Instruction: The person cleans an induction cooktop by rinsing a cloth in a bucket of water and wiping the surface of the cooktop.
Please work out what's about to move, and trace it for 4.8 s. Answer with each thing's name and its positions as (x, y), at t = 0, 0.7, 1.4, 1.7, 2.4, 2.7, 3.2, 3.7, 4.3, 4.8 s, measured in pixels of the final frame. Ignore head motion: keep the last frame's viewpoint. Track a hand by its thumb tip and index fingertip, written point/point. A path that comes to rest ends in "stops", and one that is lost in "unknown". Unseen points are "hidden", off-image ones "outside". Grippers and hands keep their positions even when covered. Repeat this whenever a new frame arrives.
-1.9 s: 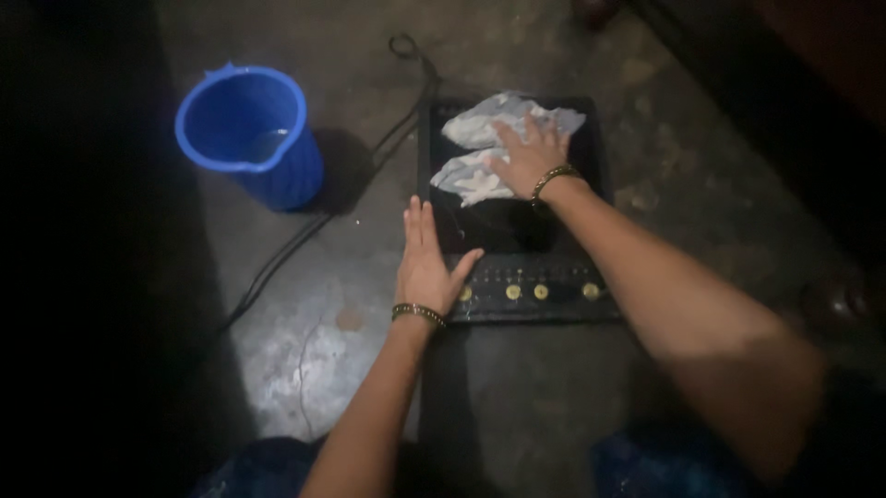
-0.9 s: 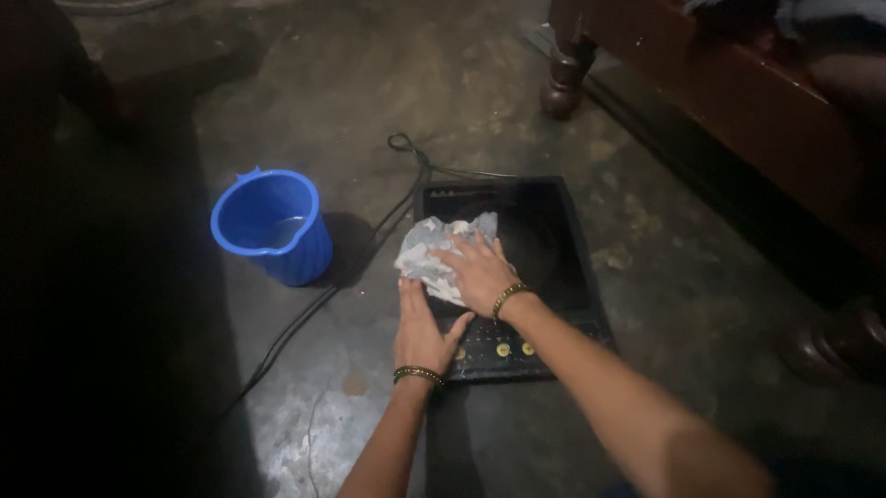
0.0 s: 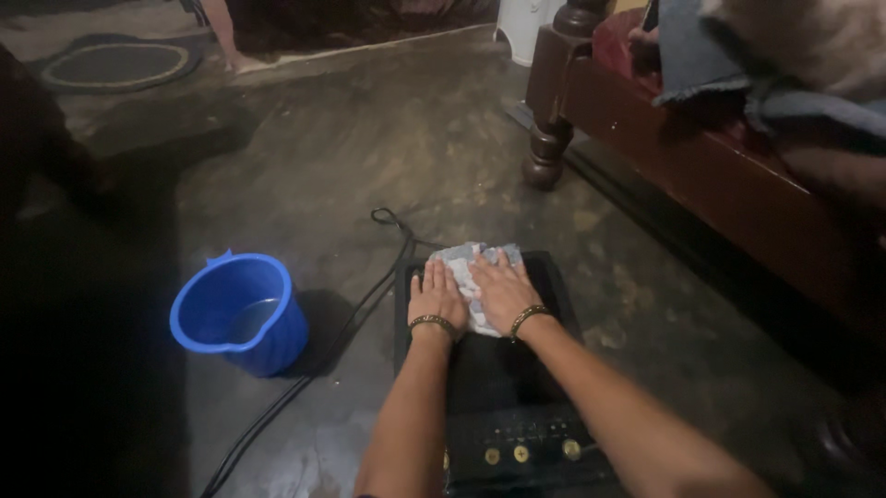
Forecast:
grey cloth with white stars: (473, 284) (504, 275) (518, 283) (515, 296) (517, 327) (452, 288) (436, 271) (436, 274) (450, 271) (445, 275)
left hand: (465, 296)/(446, 266) (510, 275)/(499, 251) (521, 287)/(508, 261) (520, 301)/(506, 273) (503, 315)/(496, 300) (450, 284)/(442, 260) (433, 277)/(416, 253) (441, 302)/(409, 261) (470, 352)/(436, 269) (471, 350)/(437, 269)
right hand: (478, 291)/(472, 264) (513, 275)/(505, 253) (526, 291)/(518, 265) (526, 308)/(517, 284) (520, 316)/(517, 297) (458, 289)/(447, 268) (437, 283)/(425, 257) (433, 301)/(422, 264) (461, 292)/(483, 261) (465, 293)/(475, 266)

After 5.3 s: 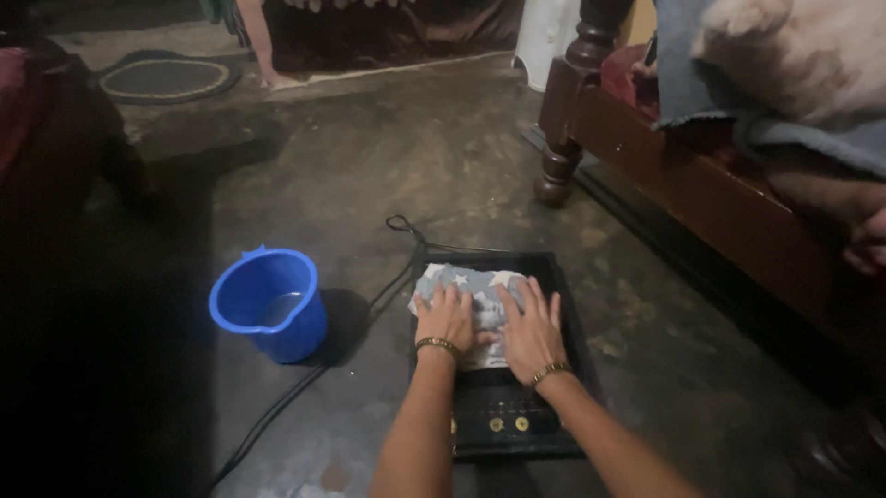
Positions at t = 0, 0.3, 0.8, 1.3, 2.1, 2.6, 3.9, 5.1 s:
grey cloth with white stars: (475, 310) (477, 302) (489, 308) (492, 316) (489, 316) (488, 318) (469, 297) (459, 281)
left hand: (494, 339)/(466, 294) (500, 319)/(479, 284) (507, 321)/(488, 291) (511, 329)/(492, 300) (504, 329)/(492, 302) (502, 331)/(490, 301) (486, 319)/(470, 278) (473, 298)/(440, 260)
right hand: (503, 326)/(498, 292) (501, 314)/(493, 287) (509, 314)/(508, 292) (514, 327)/(514, 304) (513, 327)/(512, 305) (511, 327)/(510, 305) (493, 320)/(478, 279) (474, 288)/(468, 262)

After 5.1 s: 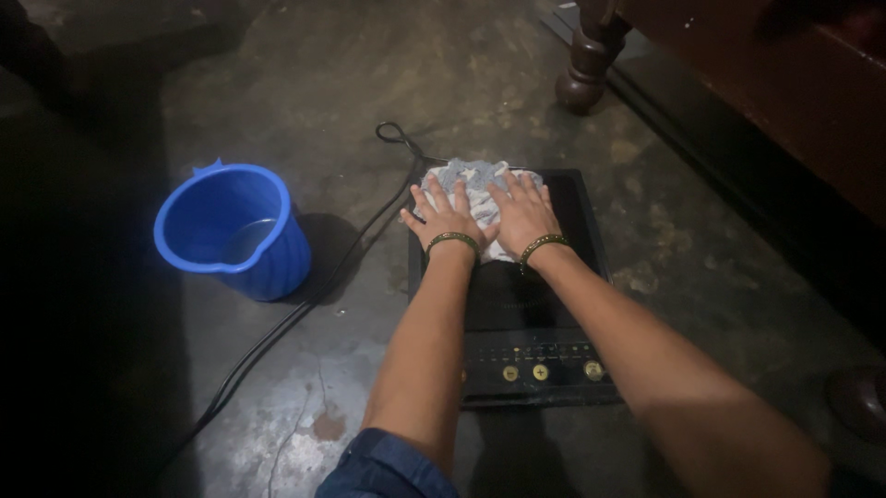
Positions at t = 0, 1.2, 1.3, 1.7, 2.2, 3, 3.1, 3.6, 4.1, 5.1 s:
grey cloth with white stars: (480, 206) (476, 210) (474, 210) (473, 211) (472, 211) (482, 244) (479, 246) (460, 219) (457, 197) (456, 236)
left hand: (497, 228)/(456, 180) (491, 243)/(447, 186) (491, 242)/(446, 186) (489, 243)/(444, 187) (489, 243)/(444, 186) (472, 260)/(442, 228) (476, 264)/(443, 229) (467, 252)/(443, 187) (452, 211)/(437, 175) (459, 238)/(452, 230)
right hand: (498, 215)/(490, 183) (494, 233)/(484, 188) (492, 232)/(483, 187) (487, 229)/(480, 186) (488, 232)/(479, 186) (492, 272)/(480, 230) (494, 278)/(479, 235) (458, 254)/(467, 200) (450, 230)/(458, 177) (476, 264)/(472, 230)

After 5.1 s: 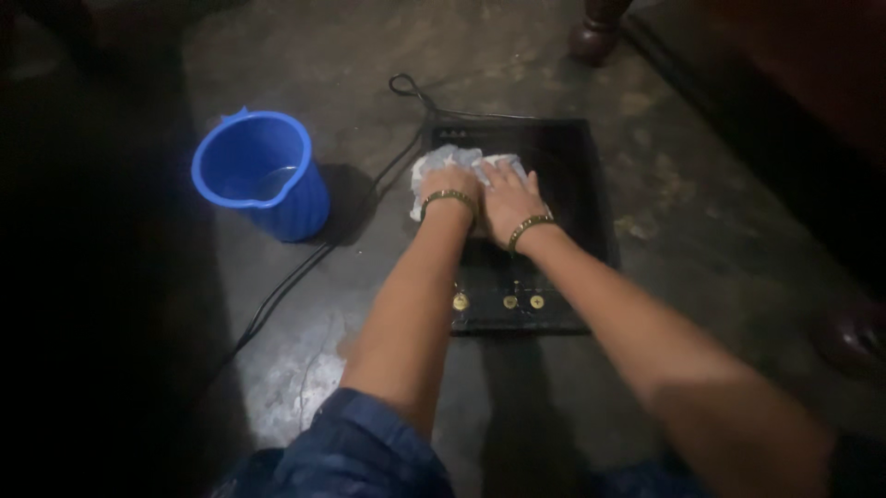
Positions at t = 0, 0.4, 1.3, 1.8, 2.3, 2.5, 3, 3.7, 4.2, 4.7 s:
grey cloth with white stars: (467, 185) (500, 240) (551, 156) (551, 159) (579, 221) (591, 240) (510, 244) (471, 146) (472, 157) (504, 174)
left hand: (470, 187)/(463, 181) (523, 259)/(491, 225) (571, 176)/(546, 126) (577, 188)/(542, 133) (578, 238)/(557, 188) (571, 241)/(559, 200) (523, 270)/(488, 210) (488, 152)/(456, 121) (485, 166)/(453, 133) (511, 187)/(496, 151)
right hand: (485, 211)/(482, 180) (524, 284)/(514, 227) (576, 173)/(565, 134) (584, 192)/(570, 154) (601, 236)/(602, 220) (596, 260)/(600, 248) (527, 265)/(516, 235) (496, 153)/(485, 129) (491, 169)/(482, 143) (520, 184)/(517, 157)

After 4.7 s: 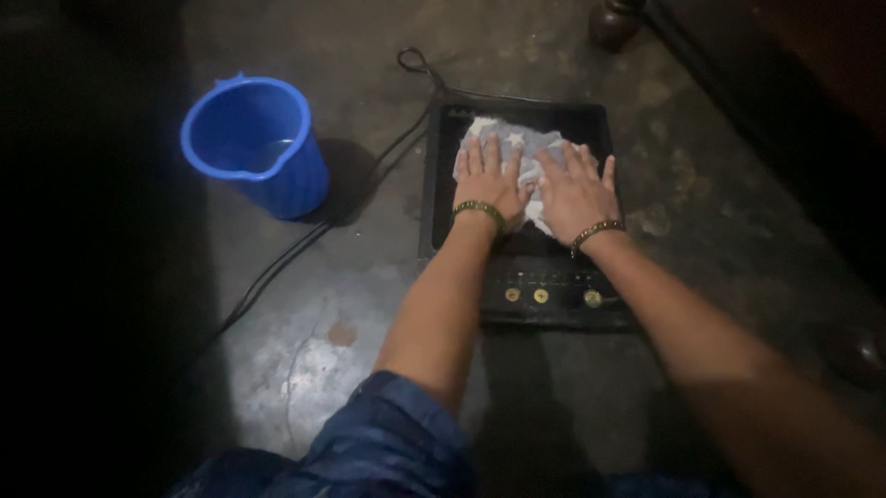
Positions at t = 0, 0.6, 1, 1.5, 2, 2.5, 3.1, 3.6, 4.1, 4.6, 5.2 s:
grey cloth with white stars: (523, 169) (531, 139) (528, 185) (499, 146) (489, 146) (530, 209) (523, 139) (522, 116) (566, 98) (591, 99) (631, 165)
left hand: (530, 184)/(515, 142) (539, 149)/(517, 112) (538, 199)/(512, 155) (507, 161)/(483, 121) (496, 160)/(467, 122) (511, 183)/(504, 165) (466, 164)/(445, 132) (475, 162)/(462, 126) (477, 156)/(458, 121) (476, 154)/(455, 121) (463, 143)/(440, 113)
right hand: (542, 182)/(540, 151) (546, 147)/(545, 120) (545, 199)/(545, 166) (515, 160)/(512, 130) (503, 158)/(498, 129) (546, 184)/(537, 166) (517, 167)/(513, 119) (513, 144)/(505, 112) (570, 109)/(553, 95) (597, 117)/(584, 92) (628, 171)/(619, 138)

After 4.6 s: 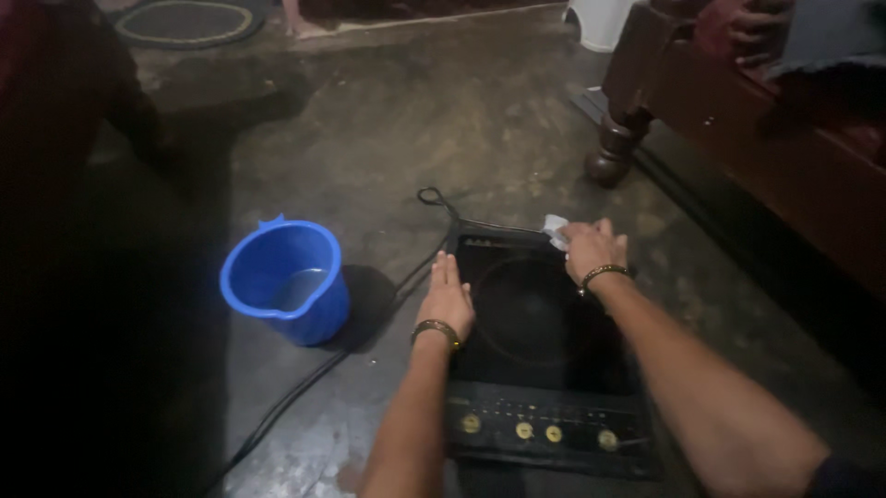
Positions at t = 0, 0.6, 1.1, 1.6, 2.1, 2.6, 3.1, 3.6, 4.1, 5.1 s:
grey cloth with white stars: (568, 238) (611, 296) (605, 304) (562, 103) (536, 184) (504, 315) (525, 258) (547, 241) (567, 241) (581, 269)
left hand: (465, 284)/(448, 254) (454, 273)/(435, 247) (457, 267)/(445, 242) (465, 95)/(451, 72) (434, 161)/(430, 134) (448, 257)/(443, 232) (472, 251)/(462, 222) (472, 258)/(458, 227) (473, 258)/(456, 228) (467, 256)/(451, 227)
right hand: (574, 254)/(561, 231) (607, 302)/(597, 272) (602, 288)/(580, 264) (571, 90)/(547, 59) (536, 172)/(509, 146) (510, 334)/(499, 307) (508, 274)/(508, 243) (540, 245)/(530, 225) (566, 243)/(565, 221) (582, 283)/(577, 259)

